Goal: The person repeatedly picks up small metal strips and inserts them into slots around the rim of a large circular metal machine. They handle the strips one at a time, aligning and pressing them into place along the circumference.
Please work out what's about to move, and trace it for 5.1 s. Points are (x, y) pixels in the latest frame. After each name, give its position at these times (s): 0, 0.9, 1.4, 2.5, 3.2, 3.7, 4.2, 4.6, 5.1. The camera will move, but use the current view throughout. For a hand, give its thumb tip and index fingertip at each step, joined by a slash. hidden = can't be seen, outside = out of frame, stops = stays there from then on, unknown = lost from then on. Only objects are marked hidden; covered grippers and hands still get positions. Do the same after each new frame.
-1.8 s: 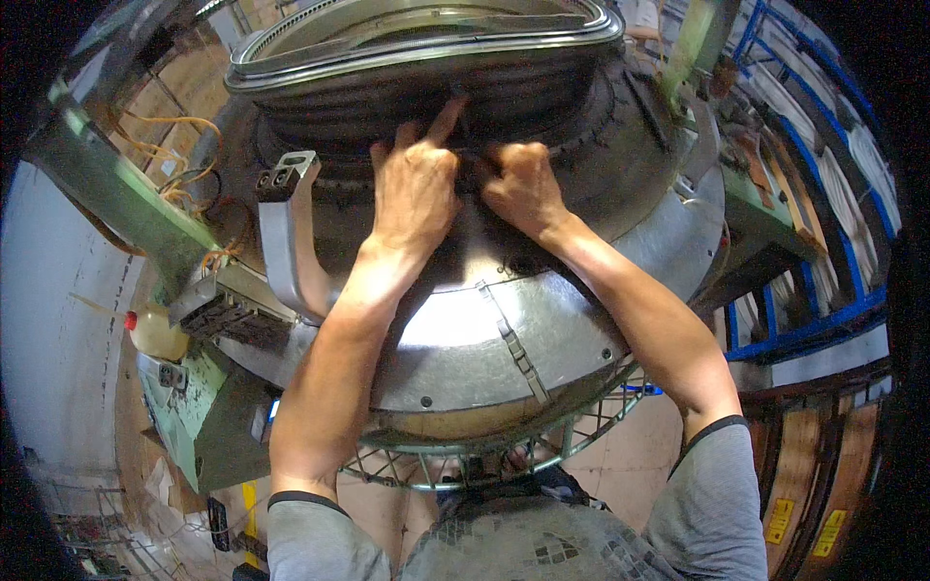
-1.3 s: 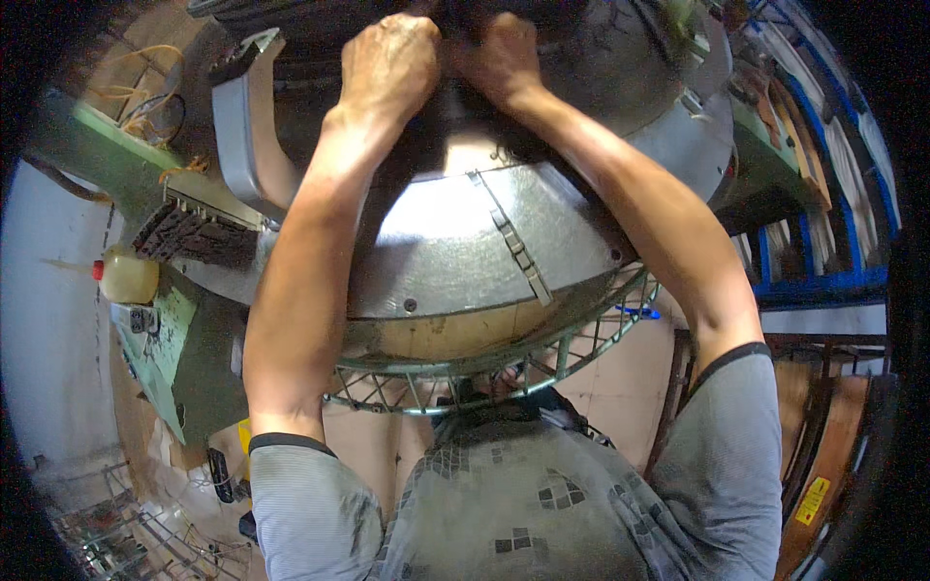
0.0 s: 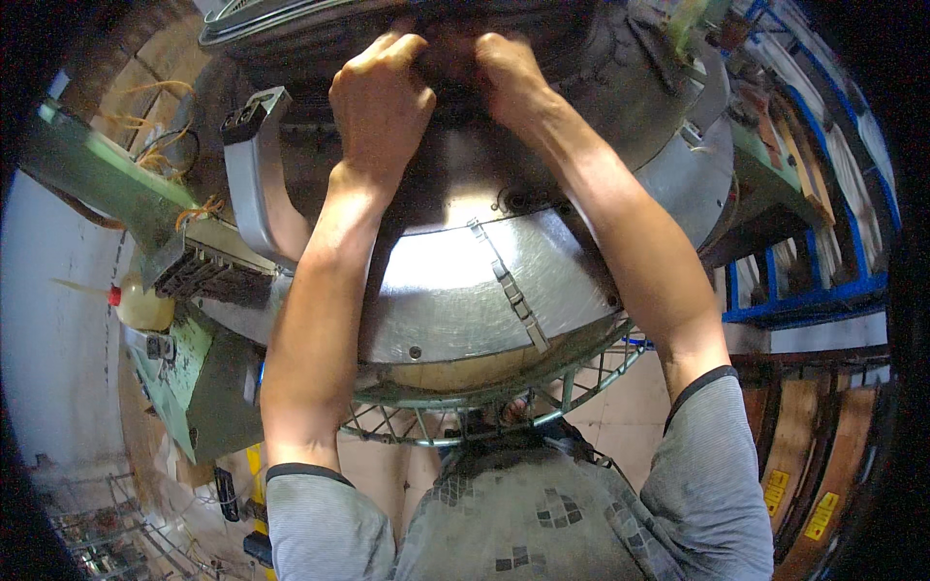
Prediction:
bunch of thin metal needle strips: (509, 288) (508, 284) (450, 231) (451, 89) (453, 92) (447, 98) (447, 99) (436, 92) (433, 90)
left hand: (413, 74)/(418, 47) (458, 139)/(467, 111) (428, 214)/(420, 190) (431, 79)/(442, 71) (430, 79)/(441, 68) (419, 83)/(432, 68) (416, 80)/(429, 64) (408, 81)/(417, 59) (407, 74)/(414, 50)
right hand: (457, 41)/(442, 41) (523, 336)/(538, 300) (502, 300)/(498, 273) (475, 121)/(473, 123) (473, 114)/(472, 124) (490, 107)/(503, 119) (491, 108)/(505, 118) (461, 73)/(473, 79) (455, 28)/(461, 32)

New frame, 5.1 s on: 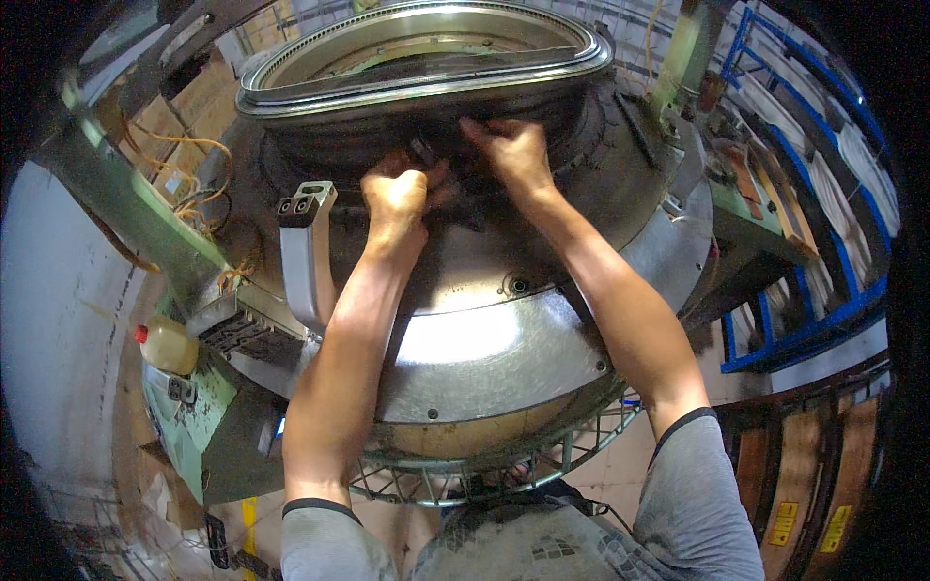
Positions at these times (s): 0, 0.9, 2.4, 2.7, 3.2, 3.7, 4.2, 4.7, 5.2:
bunch of thin metal needle strips: (446, 180) (471, 178) (613, 278) (605, 276) (593, 281) (498, 465) (489, 462) (503, 508) (545, 513)
left hand: (426, 167)/(431, 144) (479, 167)/(474, 154) (148, 419)/(145, 426) (148, 417)/(144, 424) (153, 413)/(147, 421) (503, 477)/(498, 459) (491, 456)/(488, 444) (505, 512)/(505, 495) (544, 521)/(544, 508)
right hand: (466, 124)/(471, 126) (478, 216)/(476, 208) (592, 296)/(594, 287) (587, 298)/(590, 286) (584, 293)/(587, 285) (498, 504)/(497, 500) (484, 437)/(481, 425) (508, 476)/(510, 475) (549, 497)/(545, 490)

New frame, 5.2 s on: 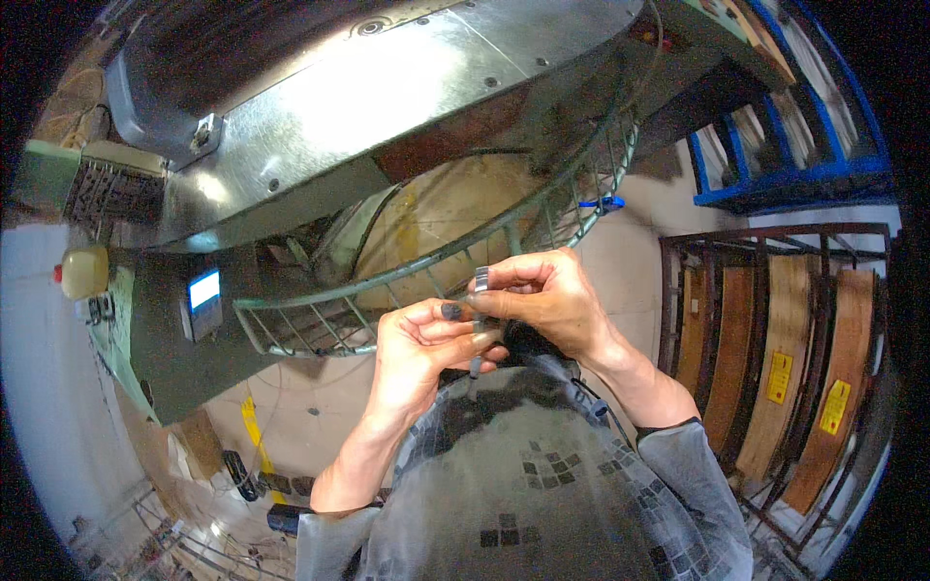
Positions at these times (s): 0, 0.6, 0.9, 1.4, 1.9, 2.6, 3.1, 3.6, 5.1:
bunch of thin metal needle strips: (480, 322) (612, 325) (627, 330) (634, 317) (610, 312) (590, 319) (516, 290) (402, 265) (407, 256)
left hand: (480, 333)/(479, 315) (622, 356)/(606, 324) (632, 358)/(619, 330) (630, 360)/(623, 330) (614, 345)/(604, 315) (602, 345)/(590, 315) (535, 316)/(507, 278) (405, 267)/(387, 243) (439, 269)/(416, 237)
right hand: (478, 296)/(474, 289) (611, 298)/(600, 289) (628, 299)/(615, 295) (637, 278)/(630, 279) (614, 290)/(601, 282) (586, 288)/(577, 281) (500, 256)/(488, 256) (378, 218)/(369, 216) (438, 241)/(417, 222)

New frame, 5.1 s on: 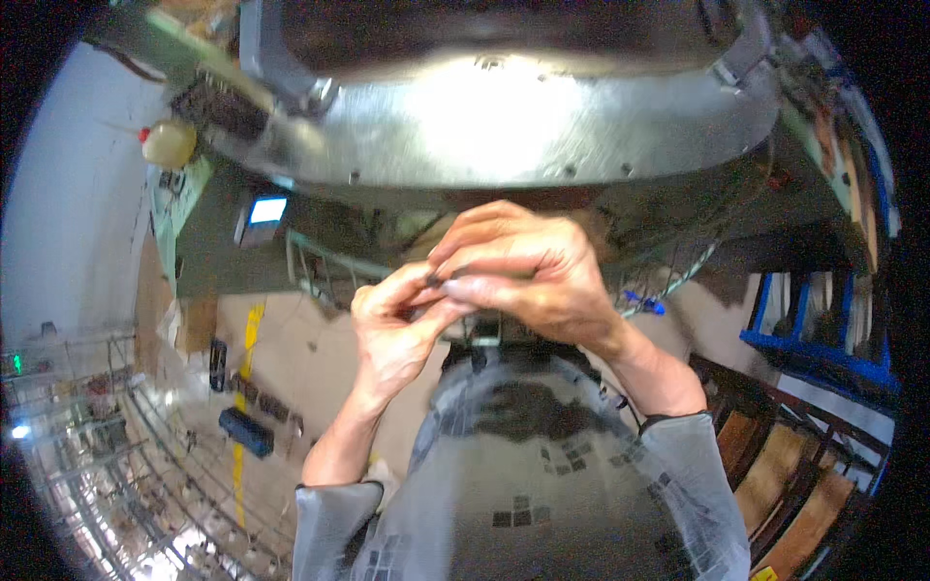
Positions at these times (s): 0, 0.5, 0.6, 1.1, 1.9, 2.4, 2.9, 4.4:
bunch of thin metal needle strips: (434, 285) outside outside outside outside stops
left hand: (459, 303)/(453, 270) outside outside outside outside outside outside outside
right hand: (458, 290)/(450, 267) (509, 23)/(501, 17) (510, 11)/(507, 7) (522, 2)/outside outside outside outside outside

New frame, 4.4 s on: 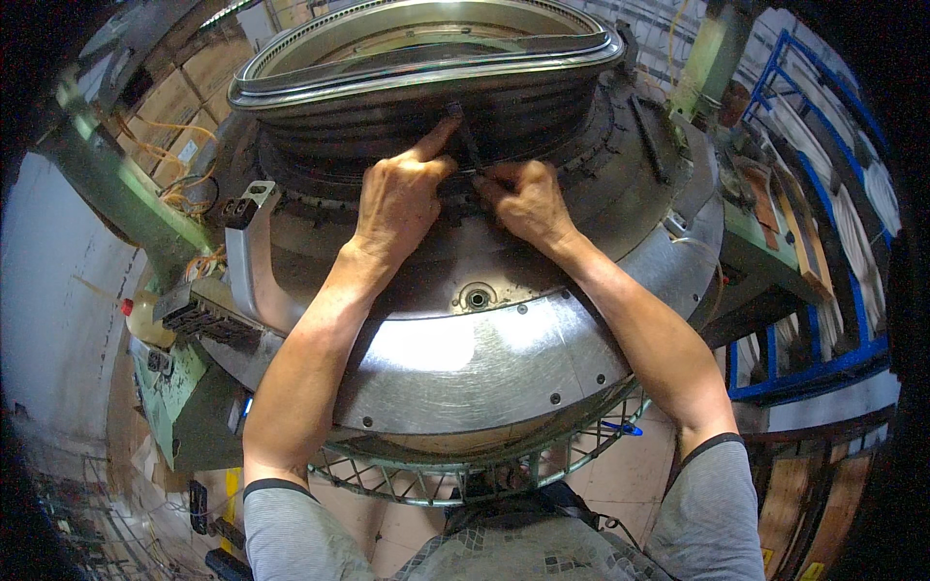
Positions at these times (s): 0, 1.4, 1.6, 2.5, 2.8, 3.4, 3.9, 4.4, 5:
bunch of thin metal needle strips: (471, 148) (461, 146) (460, 146) (455, 139) (456, 146) (473, 163) (489, 146) stops
left hand: (424, 179)/(442, 171) (414, 169)/(422, 169) (411, 163)/(436, 136) (403, 172)/(420, 167) (414, 164)/(424, 158) (468, 159)/(471, 152) (447, 181)/(454, 161) (458, 188)/(467, 165) (461, 184)/(469, 165)
right hand: (485, 186)/(480, 179) (466, 178)/(475, 181) (452, 148)/(469, 155) (469, 135)/(458, 128) (473, 156)/(482, 149) (484, 205)/(485, 210) (496, 177)/(495, 190) stops

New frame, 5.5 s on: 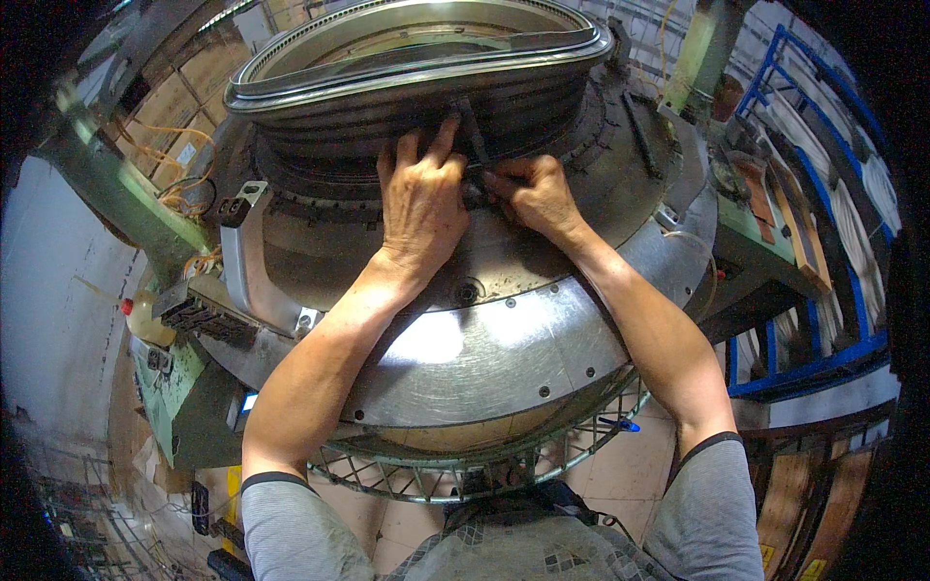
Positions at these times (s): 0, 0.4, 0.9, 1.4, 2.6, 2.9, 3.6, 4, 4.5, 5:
bunch of thin metal needle strips: (477, 145) (477, 144) (477, 143) (477, 144) (480, 144) (480, 144) (480, 145) (480, 143) (473, 170) (471, 151)
left hand: (449, 182)/(459, 161) (448, 186)/(460, 162) (447, 187)/(456, 167) (449, 190)/(457, 168) (448, 193)/(454, 172) (448, 193)/(455, 173) (450, 191)/(454, 172) (447, 192)/(460, 167) (434, 194)/(434, 191) (423, 186)/(460, 111)
right hand: (493, 184)/(483, 179) (492, 183)/(484, 177) (490, 181)/(485, 178) (487, 174)/(489, 187) (487, 175)/(488, 182) (489, 174)/(489, 182) (489, 174)/(492, 178) (490, 173)/(494, 177) (489, 207)/(494, 208) (476, 177)/(482, 179)

